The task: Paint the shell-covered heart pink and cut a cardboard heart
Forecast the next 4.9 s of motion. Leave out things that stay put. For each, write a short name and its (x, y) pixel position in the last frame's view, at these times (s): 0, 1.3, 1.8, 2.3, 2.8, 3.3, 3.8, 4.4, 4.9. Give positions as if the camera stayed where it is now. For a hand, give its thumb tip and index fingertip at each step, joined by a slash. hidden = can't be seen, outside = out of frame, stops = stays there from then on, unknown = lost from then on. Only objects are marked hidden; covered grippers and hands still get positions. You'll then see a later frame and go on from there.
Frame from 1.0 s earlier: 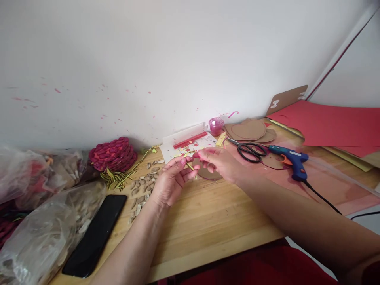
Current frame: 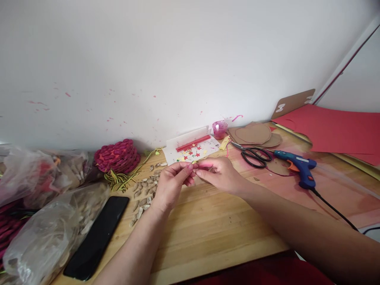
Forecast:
short yellow cord piece: (195, 166) (203, 159) (205, 161) (205, 166) (203, 172) (200, 180) (204, 174) (198, 164) (195, 173)
left hand: (196, 166)/(195, 168) (202, 172)/(202, 176) (204, 173)/(203, 178) (208, 176)/(205, 180) (205, 175)/(203, 179) (200, 173)/(199, 176) (201, 176)/(200, 178) (190, 164)/(191, 166) (196, 173)/(200, 168)
right hand: (195, 171)/(192, 174) (198, 168)/(202, 168) (201, 168)/(204, 167) (205, 154)/(208, 155) (202, 156)/(201, 162) (198, 177)/(192, 170) (201, 162)/(205, 163) (203, 164)/(206, 165) (201, 169)/(200, 171)

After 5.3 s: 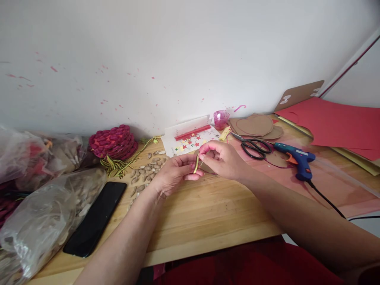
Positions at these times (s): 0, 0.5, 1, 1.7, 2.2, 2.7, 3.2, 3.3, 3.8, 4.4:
left hand: (201, 167)/(203, 160) (196, 162)/(193, 160) (193, 161)/(198, 160) (196, 156)/(191, 146) (197, 154)/(199, 156) (198, 156)/(201, 161) (194, 155)/(199, 156) (194, 155)/(198, 154) (190, 158)/(195, 146) (190, 169)/(197, 149)
right hand: (200, 157)/(201, 156) (197, 161)/(202, 161) (195, 156)/(199, 160) (194, 158)/(197, 159) (195, 154)/(196, 156) (200, 147)/(201, 149) (199, 149)/(201, 152) (199, 148)/(201, 151) (198, 150)/(200, 153) (198, 151)/(200, 153)

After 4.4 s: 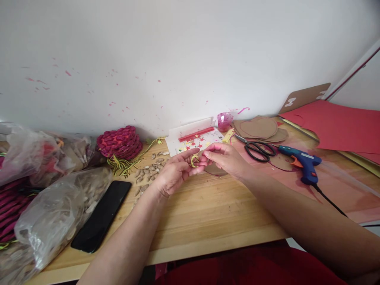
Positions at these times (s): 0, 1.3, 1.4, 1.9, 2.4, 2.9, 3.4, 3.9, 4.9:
short yellow cord piece: (194, 160) hidden hidden hidden (201, 170) (197, 170) (200, 179) (199, 185) (204, 165)
left hand: (194, 170)/(201, 151) (200, 158)/(202, 150) (199, 160)/(201, 149) (196, 164)/(194, 144) (200, 162)/(193, 143) (202, 156)/(209, 160) (206, 160)/(200, 150) (202, 160)/(199, 148) (209, 168)/(212, 167)

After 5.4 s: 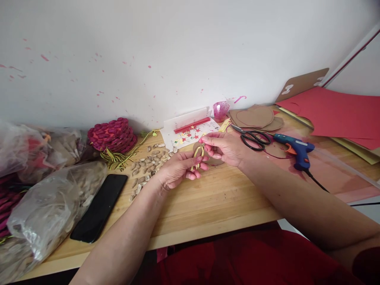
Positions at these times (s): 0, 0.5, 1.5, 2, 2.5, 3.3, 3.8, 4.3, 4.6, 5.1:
short yellow cord piece: (198, 156) (200, 154) (200, 157) (201, 161) (201, 163) (202, 162) (202, 152) (203, 156) (204, 164) (200, 159)
left hand: (205, 159)/(207, 159) (204, 165)/(208, 158) (194, 141)/(207, 144) (201, 149)/(210, 157) (208, 159)/(210, 164) (210, 162)/(210, 166) (208, 159)/(207, 166) (205, 165)/(205, 172) (194, 146)/(197, 138) (201, 146)/(204, 154)
right hand: (200, 139)/(203, 143) (203, 134)/(204, 140) (198, 145)/(199, 149) (200, 141)/(204, 144) (198, 143)/(201, 145) (200, 140)/(203, 142) (205, 136)/(209, 138) (209, 135)/(211, 139) (200, 145)/(204, 147) (199, 144)/(202, 148)

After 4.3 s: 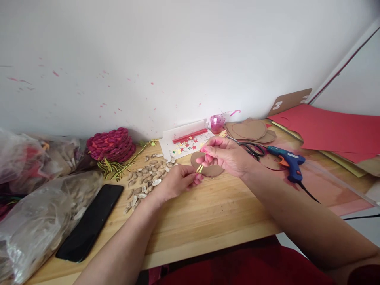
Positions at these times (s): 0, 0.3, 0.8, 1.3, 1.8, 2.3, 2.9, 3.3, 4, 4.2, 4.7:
short yellow cord piece: (200, 168) (201, 175) (197, 171) (199, 173) (197, 172) (194, 178) (195, 177) (194, 177) (193, 161) (195, 160) (199, 157)
left hand: (202, 176)/(202, 183) (192, 157)/(194, 149) (198, 157)/(201, 165) (207, 169)/(203, 169) (203, 166)/(200, 166) (197, 161)/(196, 162) (200, 160)/(197, 162) (199, 159)/(196, 162) (196, 158)/(195, 161) (197, 159)/(197, 162) (201, 161)/(198, 163)
right hand: (205, 148)/(208, 151) (197, 157)/(201, 159) (196, 156)/(199, 159) (198, 153)/(201, 157) (200, 153)/(204, 154) (204, 140)/(208, 142) (197, 152)/(203, 156) (201, 144)/(206, 148) (192, 154)/(189, 157) (195, 150)/(192, 155) (202, 143)/(196, 147)

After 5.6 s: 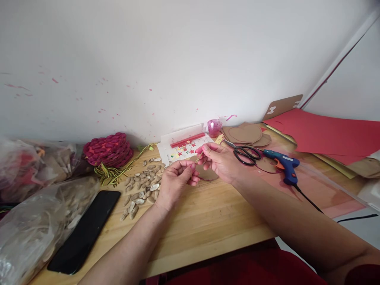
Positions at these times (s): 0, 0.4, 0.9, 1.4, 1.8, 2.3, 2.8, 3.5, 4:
short yellow cord piece: (197, 166) (198, 179) (199, 184) (196, 184) (188, 165) (189, 172) (189, 165) (189, 176) (190, 178)
left hand: (199, 164)/(195, 165) (200, 167)/(198, 168) (203, 169)/(200, 171) (203, 170)/(198, 173) (193, 162)/(188, 163) (190, 161)/(186, 163) (191, 162)/(188, 163) (189, 160)/(187, 163) (193, 163)/(190, 167)
right hand: (201, 145)/(199, 152) (201, 147)/(200, 153) (200, 148)/(200, 153) (200, 148)/(199, 152) (190, 158)/(194, 164) (184, 175)/(192, 183) (188, 161)/(191, 170) (194, 154)/(193, 160) (195, 153)/(192, 157)

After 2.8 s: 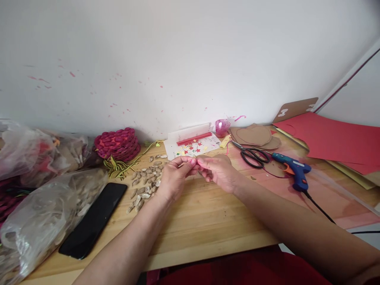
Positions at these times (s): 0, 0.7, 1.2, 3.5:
short yellow cord piece: (197, 164) (195, 175) (196, 177) (198, 166)
right hand: (196, 159)/(197, 169) (202, 153)/(200, 159) (203, 152)/(199, 156) (199, 167)/(199, 171)

